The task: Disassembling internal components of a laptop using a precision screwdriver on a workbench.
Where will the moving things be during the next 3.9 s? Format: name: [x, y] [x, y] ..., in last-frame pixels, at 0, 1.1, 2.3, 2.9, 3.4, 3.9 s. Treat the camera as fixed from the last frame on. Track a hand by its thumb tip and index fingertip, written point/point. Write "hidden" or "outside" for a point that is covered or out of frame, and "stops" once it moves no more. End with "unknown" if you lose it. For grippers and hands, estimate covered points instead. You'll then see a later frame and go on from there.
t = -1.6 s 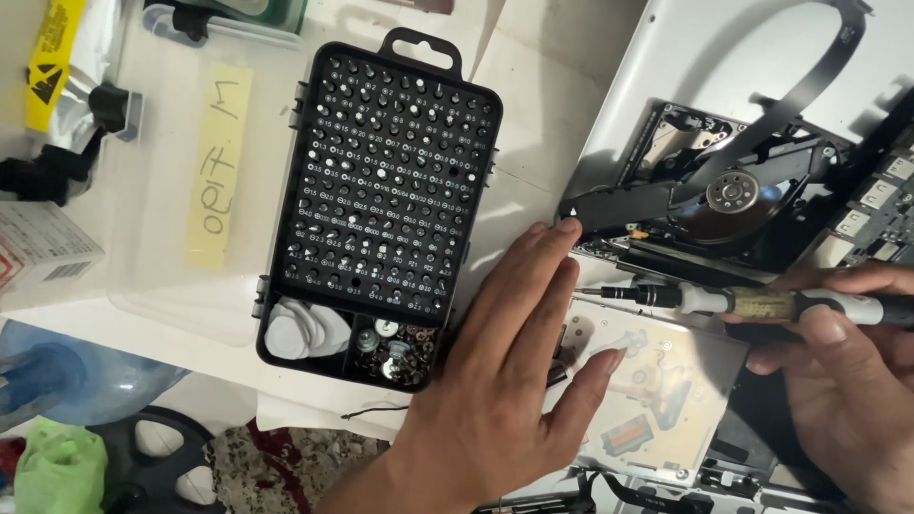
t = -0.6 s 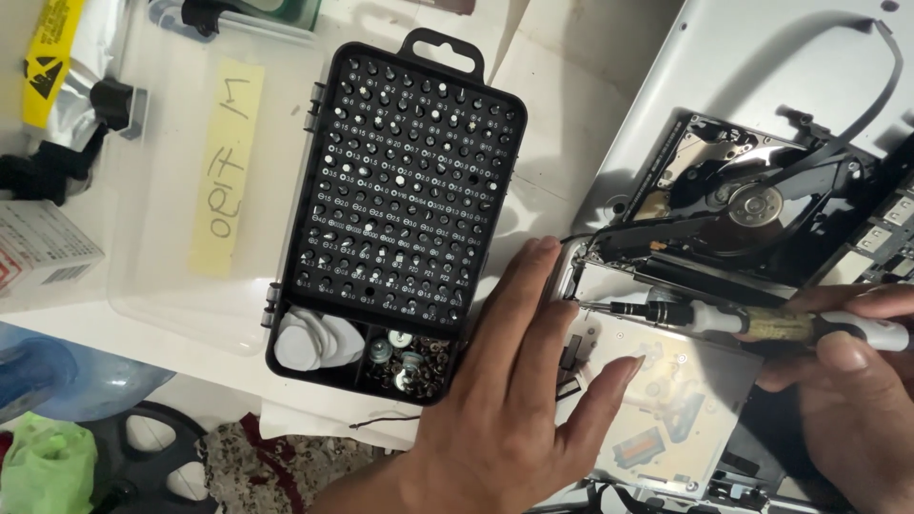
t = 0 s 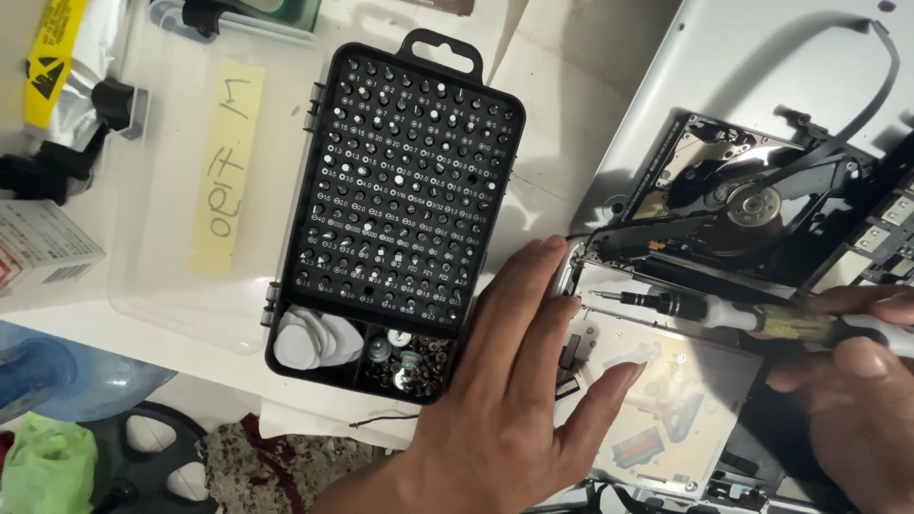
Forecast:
left hand: [639, 368]/[579, 297] [639, 365]/[581, 289] [644, 379]/[596, 275] [643, 380]/[591, 270] [642, 374]/[597, 280] [644, 369]/[595, 282]
right hand: [860, 348]/[872, 301] [857, 365]/[875, 313] [848, 355]/[877, 311] [859, 355]/[887, 302] [867, 346]/[817, 353] [859, 353]/[879, 302]

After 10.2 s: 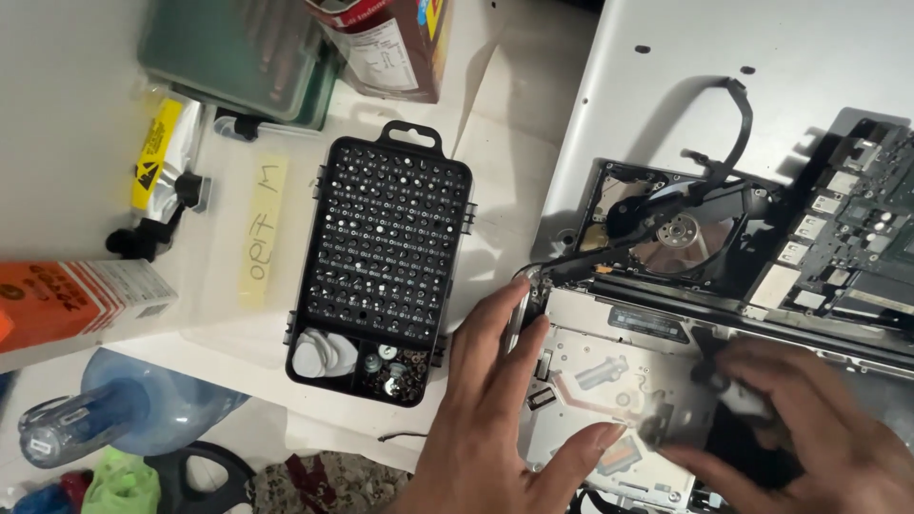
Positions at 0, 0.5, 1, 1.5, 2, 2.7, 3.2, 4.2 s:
precision screwdriver: [743, 400] [698, 379] [692, 377] [732, 397] [800, 389] [768, 468] [785, 468] [811, 473]
silver optical drive: [618, 400] [618, 400] [618, 400] [618, 400] [618, 400] [629, 396] [636, 403] [674, 416]
left hand: [607, 426]/[552, 314] [519, 368]/[538, 326] [497, 352]/[520, 302] [462, 336]/[520, 306] [491, 294]/[507, 294] [593, 468]/[527, 363] [602, 478]/[537, 372] [547, 483]/[568, 372]
right hand: [665, 463]/[715, 355] [660, 459]/[702, 347] [647, 454]/[691, 344] [686, 430]/[717, 349] [734, 401]/[757, 341] [689, 469]/[730, 365] [719, 475]/[729, 370] [760, 490]/[791, 394]

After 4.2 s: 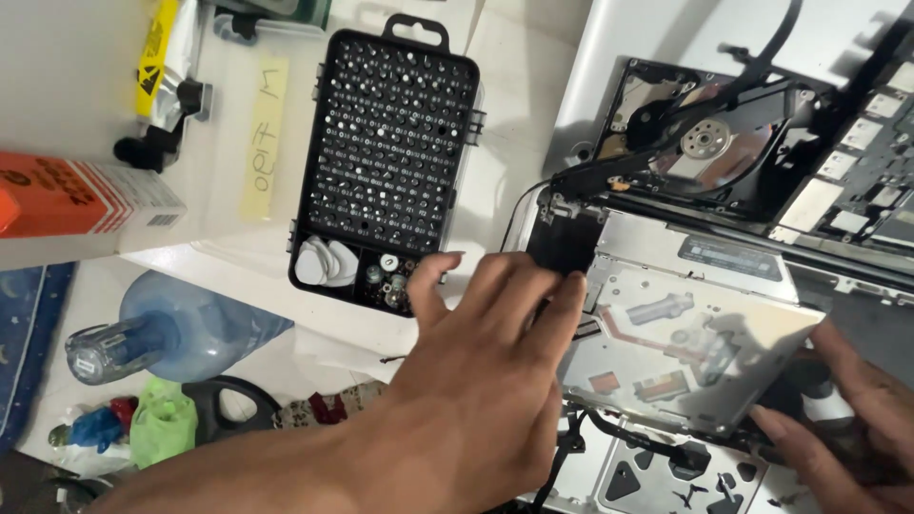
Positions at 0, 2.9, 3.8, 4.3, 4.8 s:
precision screwdriver: [825, 407] outside [895, 391] [659, 372] [415, 334]
silver optical drive: [683, 338] [764, 256] [699, 342] [681, 372] [681, 372]
left hand: [545, 395]/[575, 291] [693, 375]/[665, 208] [628, 478]/[628, 327] [660, 464]/[667, 416] [468, 370]/[463, 401]
right hand: [768, 422]/[814, 330] [903, 365]/outside [820, 396]/[851, 312] [756, 360]/[737, 300] [592, 253]/[548, 216]

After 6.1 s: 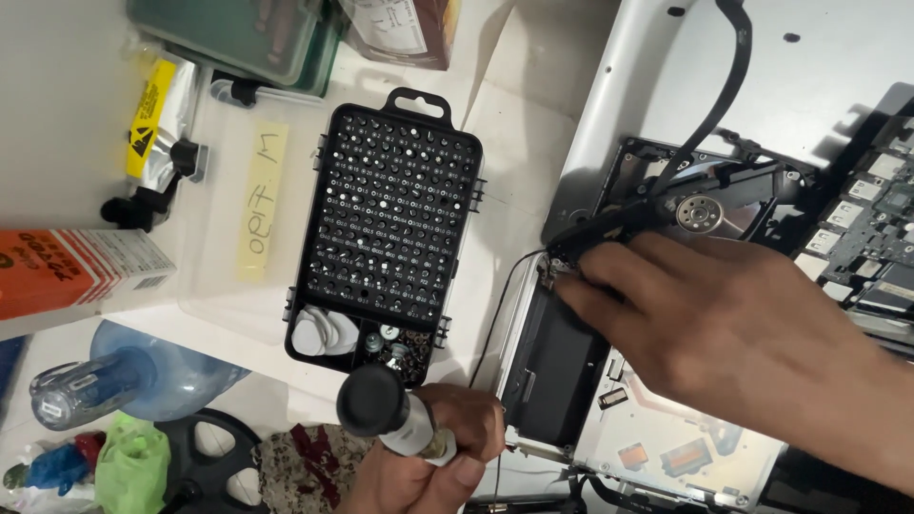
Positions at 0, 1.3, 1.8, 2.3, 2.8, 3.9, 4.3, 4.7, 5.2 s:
precision screwdriver: [431, 443] [432, 452] [430, 469] [429, 467] [428, 468] [437, 479] stops
black plastic module with ribbon cable: [650, 211] [663, 200] [677, 202] stops
left hand: [476, 450]/[475, 452] [487, 456]/[486, 456] [499, 470]/[481, 474] [499, 466]/[483, 477] [499, 472]/[479, 477] [502, 486]/[470, 479] [501, 485]/[471, 479] [503, 482]/[472, 478] [489, 486]/[471, 480]
right hand: [616, 301]/[575, 282] [560, 293]/[591, 295] [560, 283]/[637, 359] [561, 282]/[663, 349] [568, 291]/[683, 341] [662, 318]/[681, 369] [663, 338]/[677, 379] [671, 332]/[691, 374] [668, 327]/[678, 363]

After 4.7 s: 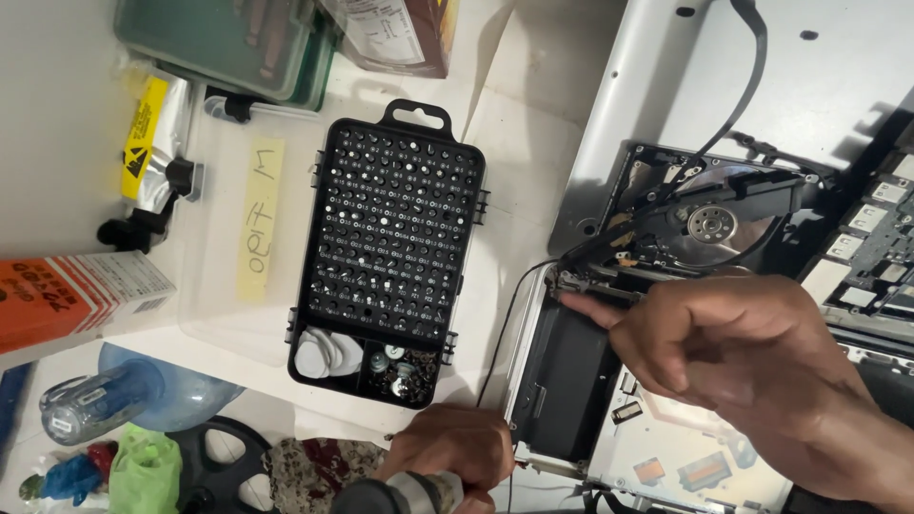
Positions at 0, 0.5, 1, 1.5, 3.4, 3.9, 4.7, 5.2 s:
precision screwdriver: [436, 494] [433, 495] [409, 497] hidden [431, 494] [719, 445] [747, 397] [712, 389]
left hand: [503, 496]/[472, 492] [490, 499]/[472, 493] [475, 490]/[481, 491] [504, 488]/[486, 487] [471, 484]/[469, 484] [611, 441]/[597, 428] [562, 340]/[530, 332] [561, 336]/[543, 335]
right hand: [666, 353]/[690, 394] [664, 345]/[676, 381] [671, 313]/[685, 364] [724, 289]/[695, 345] [537, 264]/[534, 205] unknown

